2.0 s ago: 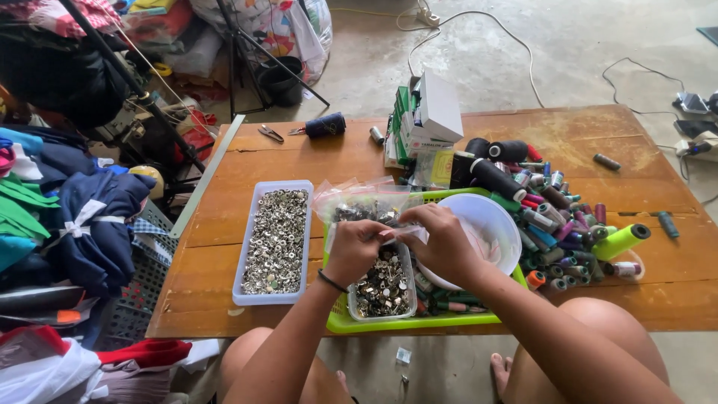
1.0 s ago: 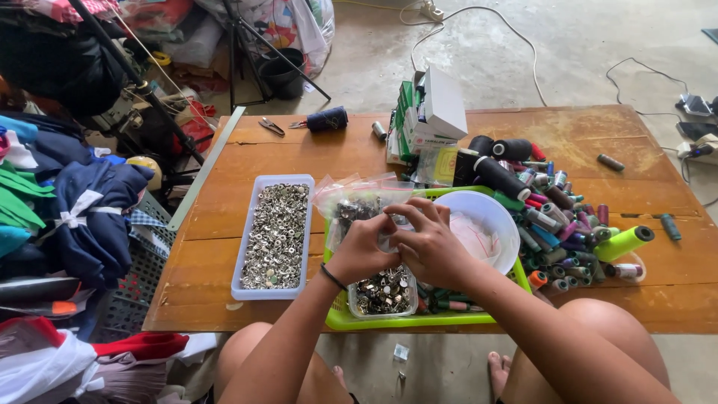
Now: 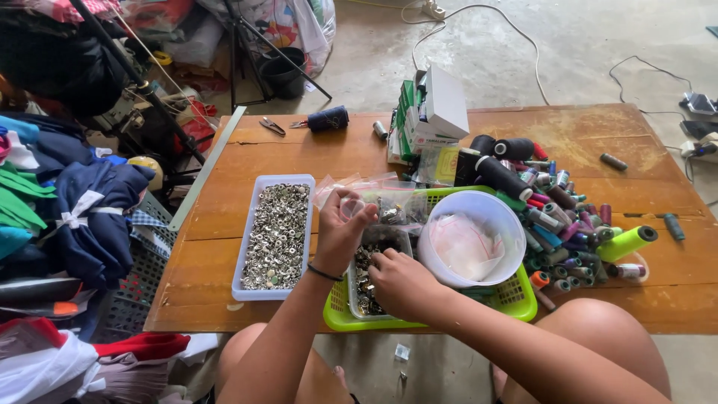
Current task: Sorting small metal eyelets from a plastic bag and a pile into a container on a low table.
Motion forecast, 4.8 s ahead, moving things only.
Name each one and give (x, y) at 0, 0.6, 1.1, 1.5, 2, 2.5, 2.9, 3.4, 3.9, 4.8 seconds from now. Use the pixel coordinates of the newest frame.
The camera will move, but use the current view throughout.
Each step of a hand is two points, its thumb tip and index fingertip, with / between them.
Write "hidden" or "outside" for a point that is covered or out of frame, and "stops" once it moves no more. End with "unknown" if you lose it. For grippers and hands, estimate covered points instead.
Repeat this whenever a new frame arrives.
small clear zip bag: (355, 212) (352, 212) (344, 211) (350, 212) (349, 209) (348, 208) (347, 207) (347, 209) (343, 208) (378, 232)
handful of metal eyelets: hidden hidden hidden hidden hidden hidden hidden hidden (388, 242) (383, 221)
left hand: (379, 207)/(365, 199) (375, 207)/(365, 200) (367, 202)/(357, 197) (376, 207)/(365, 200) (372, 204)/(365, 190) (373, 202)/(365, 189) (374, 203)/(365, 189) (372, 205)/(363, 188) (372, 208)/(356, 197) (409, 241)/(394, 221)
right hand: (377, 288)/(376, 276) (360, 303)/(363, 265) (366, 305)/(370, 268) (363, 307)/(362, 264) (379, 285)/(367, 264) (371, 257)/(366, 251) (368, 293)/(366, 276) (386, 271)/(372, 258) (379, 252)/(374, 249) (390, 221)/(384, 216)

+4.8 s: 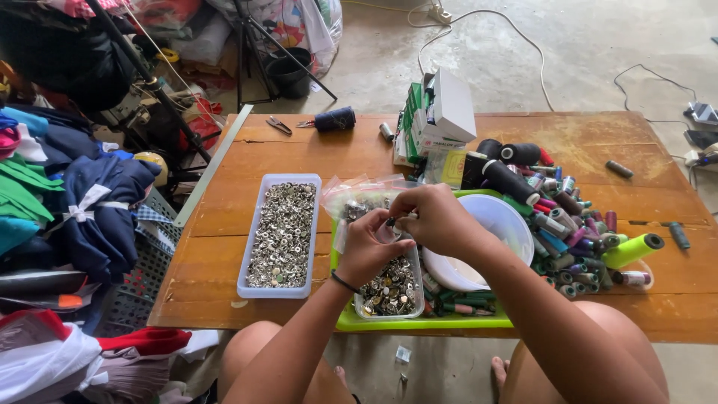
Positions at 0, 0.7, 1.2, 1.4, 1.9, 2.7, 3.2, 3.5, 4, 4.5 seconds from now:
small clear zip bag: (386, 233) (389, 235) (388, 237) (386, 237) (353, 214) (359, 231) (357, 217) (377, 225) (384, 232) (391, 238)
handful of metal eyelets: hidden hidden hidden hidden hidden hidden (389, 253) (406, 225) (393, 223) hidden
left hand: (417, 243)/(402, 222) (406, 243)/(404, 227) (413, 242)/(407, 227) (415, 242)/(407, 229) (384, 213)/(365, 204) (350, 195)/(360, 192) (386, 219)/(374, 198) (403, 233)/(391, 210) (409, 244)/(404, 224) (407, 244)/(402, 230)
right hand: (398, 223)/(393, 218) (392, 233)/(389, 223) (395, 229)/(388, 222) (394, 229)/(387, 221) (391, 244)/(392, 245) (387, 272)/(375, 272) (388, 258)/(380, 254) (399, 235)/(395, 224) (388, 229)/(382, 221) (394, 227)/(389, 224)

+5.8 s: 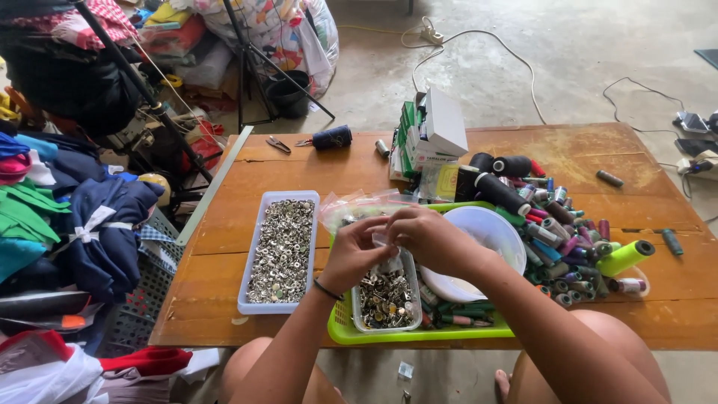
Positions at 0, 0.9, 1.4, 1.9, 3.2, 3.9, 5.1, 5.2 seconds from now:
small clear zip bag: (387, 254) (388, 244) (393, 249) (392, 246) (388, 233) (370, 216) (403, 227) (403, 227)
left hand: (401, 253)/(396, 219) (394, 236)/(388, 226) (397, 242)/(394, 224) (397, 240)/(393, 221) (379, 229)/(373, 218) (348, 210)/(341, 194) (381, 232)/(383, 224) (380, 232)/(383, 224)
right hand: (392, 240)/(392, 247) (395, 237)/(399, 225) (397, 241)/(401, 231) (399, 241)/(402, 231) (391, 221)/(390, 216) (381, 198)/(377, 195) (454, 253)/(451, 243) (456, 252)/(453, 243)

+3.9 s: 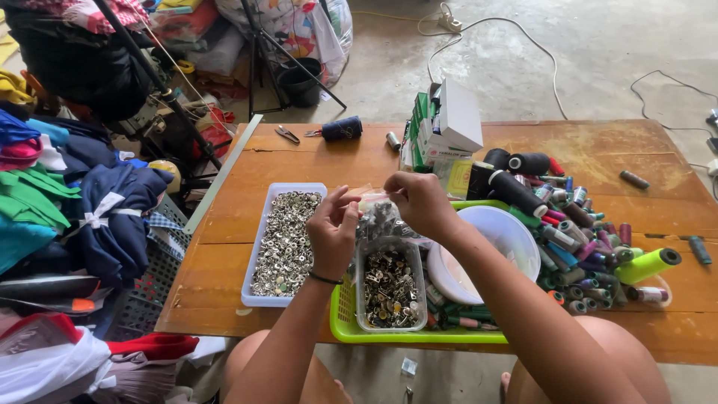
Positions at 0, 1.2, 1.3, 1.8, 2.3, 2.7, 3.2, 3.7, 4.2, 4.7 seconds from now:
small clear zip bag: (378, 213) (412, 226) (412, 226) (412, 226) (412, 226) (412, 226) hidden hidden hidden hidden
small clear zip bag: hidden hidden hidden (469, 239) (464, 227) (442, 223) (406, 250) (400, 251) (396, 255) (373, 232)
left hand: (355, 206)/(348, 189) (388, 231)/(391, 222) (388, 230)/(391, 222) (384, 229)/(387, 221) (387, 260)/(399, 235) (384, 242)/(392, 240) (411, 245)/(406, 246) (418, 260)/(409, 240) (411, 269)/(410, 256) (399, 232)/(388, 222)
right hand: (390, 194)/(387, 192) (464, 253)/(461, 243) (467, 253)/(463, 243) (470, 233)/(469, 232) (478, 221)/(472, 212) (464, 218)/(454, 208) (422, 245)/(418, 232) (417, 254)/(413, 255) (415, 266)/(412, 272) (414, 263)/(411, 270)

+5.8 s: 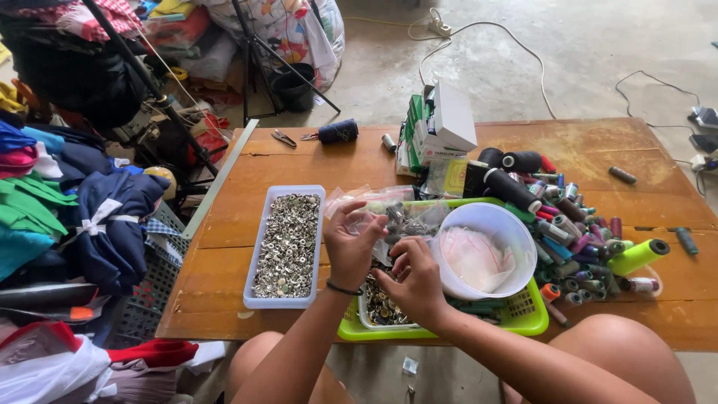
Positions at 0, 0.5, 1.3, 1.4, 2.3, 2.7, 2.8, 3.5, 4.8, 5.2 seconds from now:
small clear zip bag: (366, 230) (371, 234) (358, 223) (359, 222) (345, 215) (363, 226) (375, 230) (390, 246) stops
handful of metal eyelets: hidden hidden hidden hidden (394, 256) (408, 240) (413, 235) (404, 236) (400, 237) (406, 233)
left hand: (387, 218)/(369, 203) (393, 218)/(382, 214) (387, 214)/(376, 209) (387, 214)/(375, 208) (372, 212)/(359, 205) (388, 230)/(380, 217) (399, 236)/(390, 221) (408, 252)/(402, 242) (417, 253)/(407, 245) (419, 251)/(411, 243)
right hand: (377, 270)/(394, 256) (382, 257)/(392, 265) (382, 302)/(373, 284) (383, 300)/(373, 286) (386, 266)/(381, 253) (401, 243)/(397, 230) (405, 238)/(402, 224) (403, 234)/(395, 225) (399, 234)/(391, 226) (399, 240)/(391, 235)

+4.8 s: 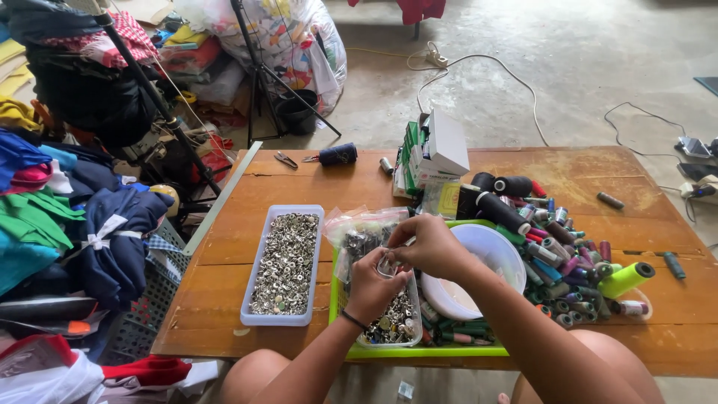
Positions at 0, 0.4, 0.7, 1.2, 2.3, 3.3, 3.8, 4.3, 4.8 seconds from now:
small clear zip bag: (388, 266) (387, 267) (386, 265) (385, 269) (384, 266) (392, 262) (395, 259) (392, 251) (396, 241)
left hand: (410, 271)/(400, 263) (412, 269)/(404, 261) (405, 264)/(399, 265) (408, 277)/(397, 273) (413, 287)/(405, 267) (395, 247)/(394, 246) (400, 252)/(392, 240) (395, 247)/(387, 231) (385, 237)/(374, 222)
right hand: (392, 252)/(386, 245) (392, 258)/(385, 253) (394, 262)/(383, 260) (393, 269)/(380, 265) (393, 261)/(383, 262) (394, 257)/(393, 242) (397, 250)/(399, 241) (400, 245)/(402, 239) (405, 233)/(409, 226)

